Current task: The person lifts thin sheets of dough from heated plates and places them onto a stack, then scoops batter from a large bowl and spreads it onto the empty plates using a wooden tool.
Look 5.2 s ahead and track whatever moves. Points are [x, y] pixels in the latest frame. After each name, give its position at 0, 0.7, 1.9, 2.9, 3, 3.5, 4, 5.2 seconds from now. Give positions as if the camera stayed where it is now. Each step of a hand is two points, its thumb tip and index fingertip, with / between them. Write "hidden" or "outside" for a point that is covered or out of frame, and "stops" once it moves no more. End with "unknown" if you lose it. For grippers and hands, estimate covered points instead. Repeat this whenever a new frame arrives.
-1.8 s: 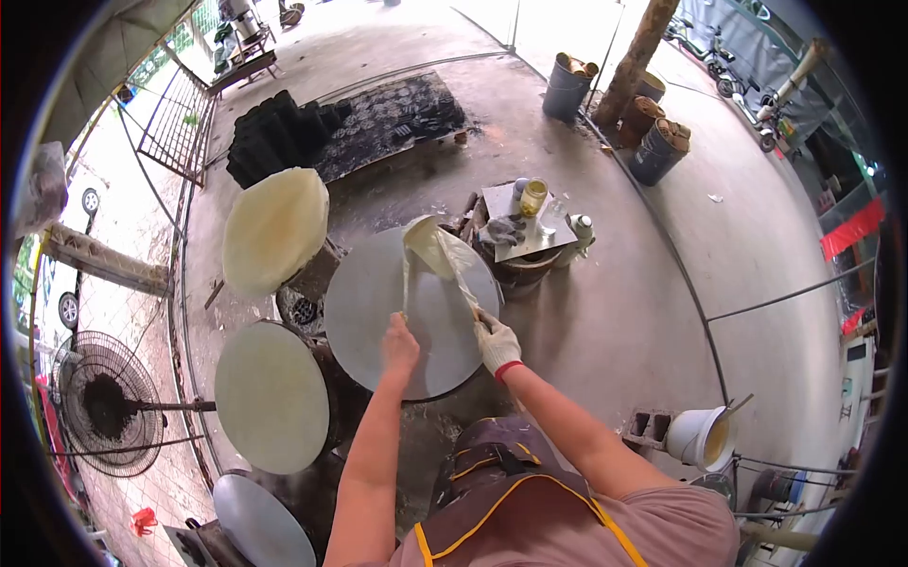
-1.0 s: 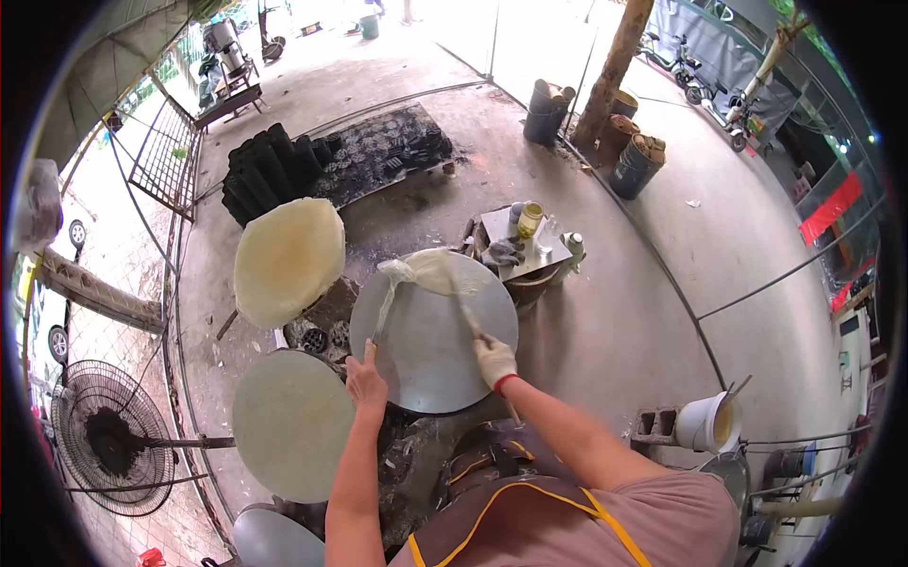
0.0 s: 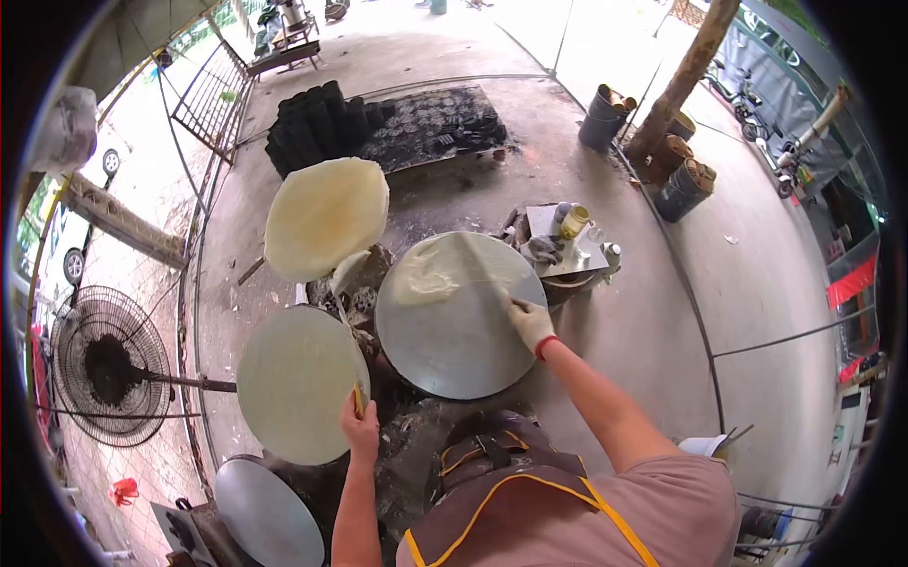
long-handled metal ladle: [348, 329] [368, 424] [427, 469] [384, 532] [376, 544] [375, 545] [434, 542] [503, 485]
long wooden spreader stick: [498, 285] [486, 274] [499, 283] [439, 429] [462, 436] [466, 427] [530, 417] [555, 306]
left hand: [368, 404]/[358, 386] [421, 462]/[416, 453] [473, 494]/[470, 485] outside/[417, 562] outside outside outside/[465, 562] [535, 521]/[530, 512]
right hand: [501, 311]/[498, 309] [501, 294]/[496, 295] [509, 284]/[506, 289] [441, 441]/[435, 436] [450, 449]/[450, 441] [465, 438]/[466, 433] [528, 433]/[523, 429] [561, 323]/[558, 315]

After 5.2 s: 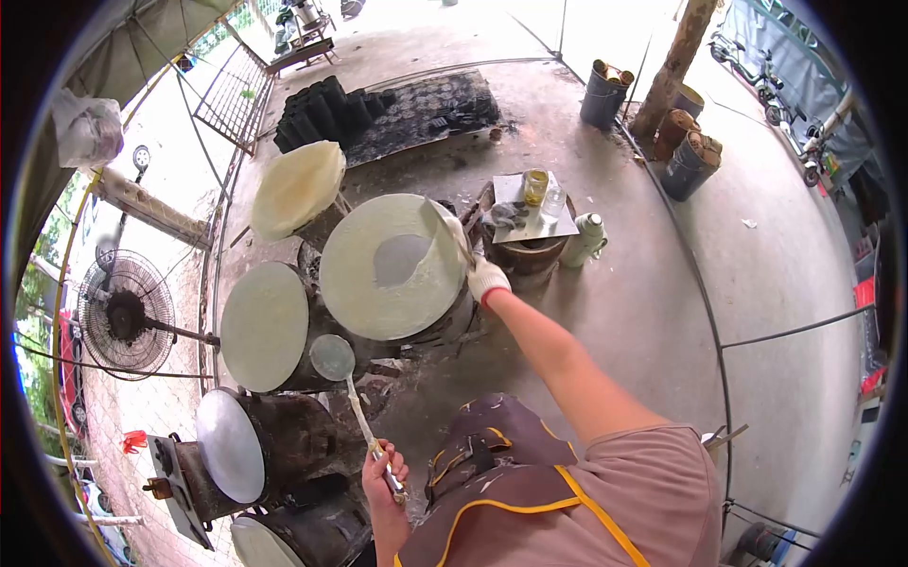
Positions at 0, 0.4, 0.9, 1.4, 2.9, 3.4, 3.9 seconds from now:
long-handled metal ladle: [355, 404] [336, 403] [343, 395] [369, 382] [352, 364] [292, 509] outside
long wooden spreader stick: [467, 255] [444, 301] [449, 305] [447, 251] [412, 339] [336, 412] [226, 524]
left hand: [383, 453]/[384, 443] [358, 451]/[360, 441] [358, 441]/[360, 431] [384, 429]/[386, 418] [373, 403]/[375, 397] [318, 522]/[319, 519] outside
right hand: [470, 271]/[474, 265] [445, 301]/[447, 296] [447, 324]/[450, 319] [447, 264]/[447, 261] [438, 345]/[435, 335] [361, 428]/[358, 421] [241, 523]/[244, 514]

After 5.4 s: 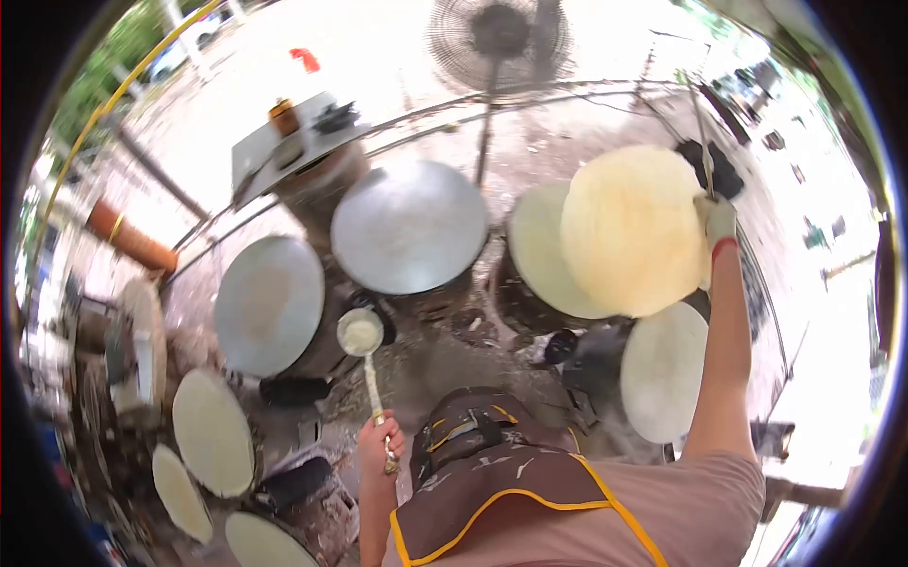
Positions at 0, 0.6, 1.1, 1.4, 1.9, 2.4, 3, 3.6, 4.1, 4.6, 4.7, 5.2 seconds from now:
long-handled metal ladle: [372, 383] [477, 314] [475, 332] [404, 427] outside outside outside hidden hidden outside [319, 566] [352, 342]
long wooden spreader stick: [707, 163] [694, 246] [649, 223] [477, 306] outside outside outside outside outside [316, 566] [329, 524] [435, 365]
thin round cooked dough sheet: [634, 230] [703, 222] [691, 229] stops
left hand: [390, 421]/[389, 412] [480, 353]/[483, 347] [483, 377]/[486, 370] [431, 461]/[440, 450] outside outside outside outside outside outside outside [364, 395]/[362, 395]
right hand: [696, 195]/[699, 193] [705, 256]/[703, 253] [658, 242]/[658, 236] [512, 322]/[496, 302] outside outside outside outside outside [336, 566]/[328, 557] [355, 525]/[340, 514] [477, 376]/[466, 360]

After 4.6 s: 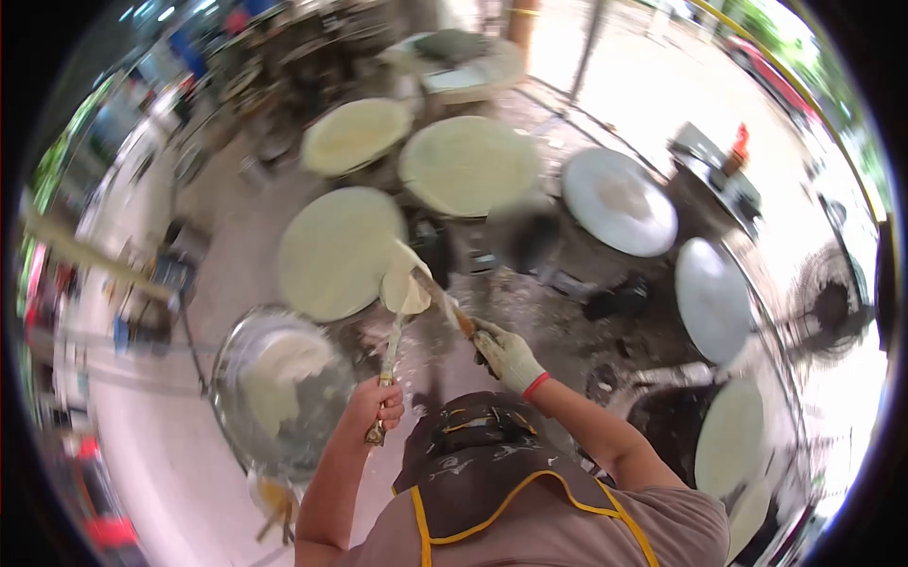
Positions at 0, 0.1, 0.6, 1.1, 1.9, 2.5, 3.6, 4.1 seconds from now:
long-handled metal ladle: [394, 337] [491, 323] [710, 302] [738, 312] [733, 259] [721, 246] [696, 220] [681, 269]
long wooden spreader stick: [457, 315] [531, 321] [675, 367] [713, 365] [719, 326] [728, 333] [749, 320] [743, 307]
left hand: [395, 385]/[392, 390] [470, 363]/[469, 369] [689, 324]/[688, 322] [718, 317]/[717, 313] [711, 256]/[713, 253] [689, 226]/[704, 228] [681, 245]/[680, 244] [661, 293]/[662, 281]
right hand: [481, 340]/[473, 327] [550, 349]/[545, 330] [679, 401]/[682, 388] [711, 366]/[714, 369] [718, 326]/[715, 329] [726, 327]/[724, 328] [742, 321]/[735, 322] [745, 321]/[738, 321]

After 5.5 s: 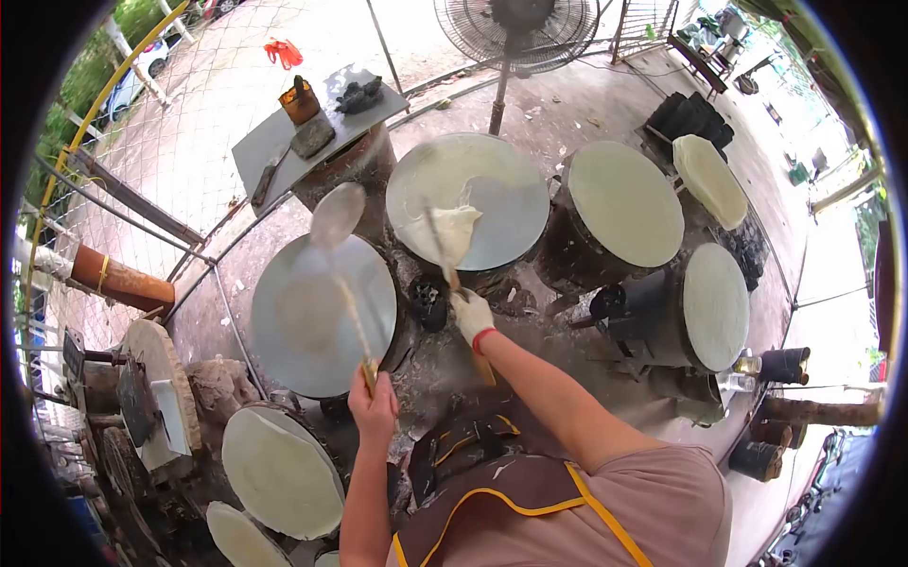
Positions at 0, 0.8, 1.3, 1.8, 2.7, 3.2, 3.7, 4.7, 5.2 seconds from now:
long-handled metal ladle: [349, 295] [344, 394] [477, 339] [512, 294] [524, 300] [499, 291] [497, 236] [325, 284] [282, 300]
long wooden spreader stick: [453, 281] [489, 289] [539, 273] [565, 237] [535, 213] [528, 204] [534, 252] [435, 261] [362, 283]
left hand: [384, 375]/[380, 361] [391, 451]/[386, 438] [518, 399]/[512, 384] [553, 363]/[543, 352] [535, 353]/[535, 347] [518, 332]/[516, 334] [515, 278]/[517, 281] [365, 322]/[361, 323] [299, 342]/[292, 336]
right hand: [447, 295]/[445, 295] [484, 297]/[483, 300] [551, 285]/[549, 283] [577, 255]/[575, 250] [543, 223]/[537, 221] [543, 214]/[536, 214] [552, 264]/[544, 264] [450, 277]/[443, 265] [373, 299]/[376, 294]

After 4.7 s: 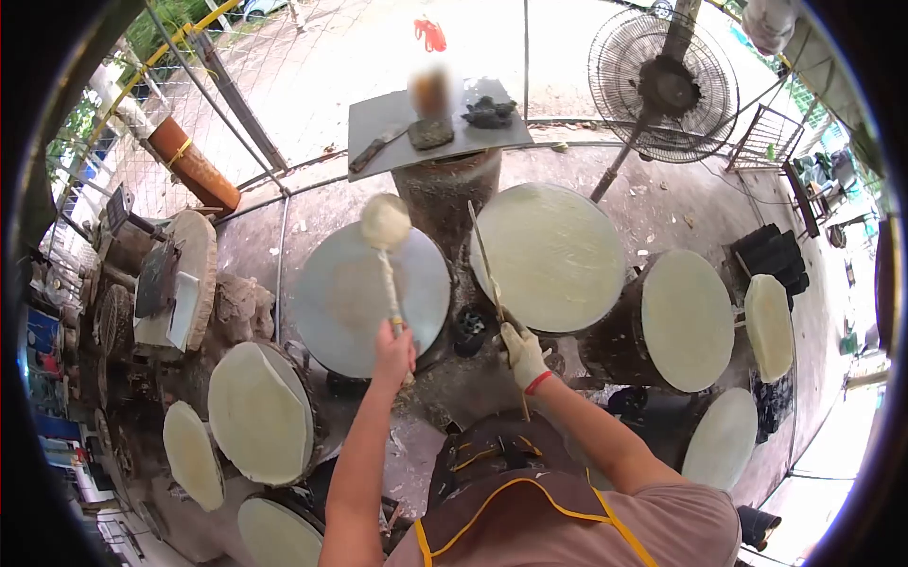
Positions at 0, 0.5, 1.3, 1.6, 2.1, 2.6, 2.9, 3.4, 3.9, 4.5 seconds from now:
long-handled metal ladle: [389, 281] [341, 269] [297, 295] [292, 314] [294, 352] [273, 376] [268, 415] [289, 461] [278, 517] [269, 544]
long wooden spreader stick: [498, 305] [422, 290] [383, 293] [408, 279] [352, 300] [377, 262] [400, 303] [386, 250] [404, 324] [370, 414]
left hand: [410, 332]/[406, 331] [338, 315]/[334, 305] [287, 354]/[283, 329] [284, 376]/[281, 351] [299, 415]/[287, 392] [318, 426]/[309, 418] [326, 441]/[319, 438] [346, 474]/[342, 473] [323, 524]/[318, 520] [304, 565]/[300, 559]
right hand: [504, 326]/[503, 311] [425, 311]/[429, 306] [389, 305]/[395, 299] [399, 290]/[399, 285] [367, 302]/[368, 302] [383, 276]/[384, 280] [409, 284]/[410, 291] [400, 269]/[409, 276] [428, 312]/[430, 320] [367, 425]/[373, 419]

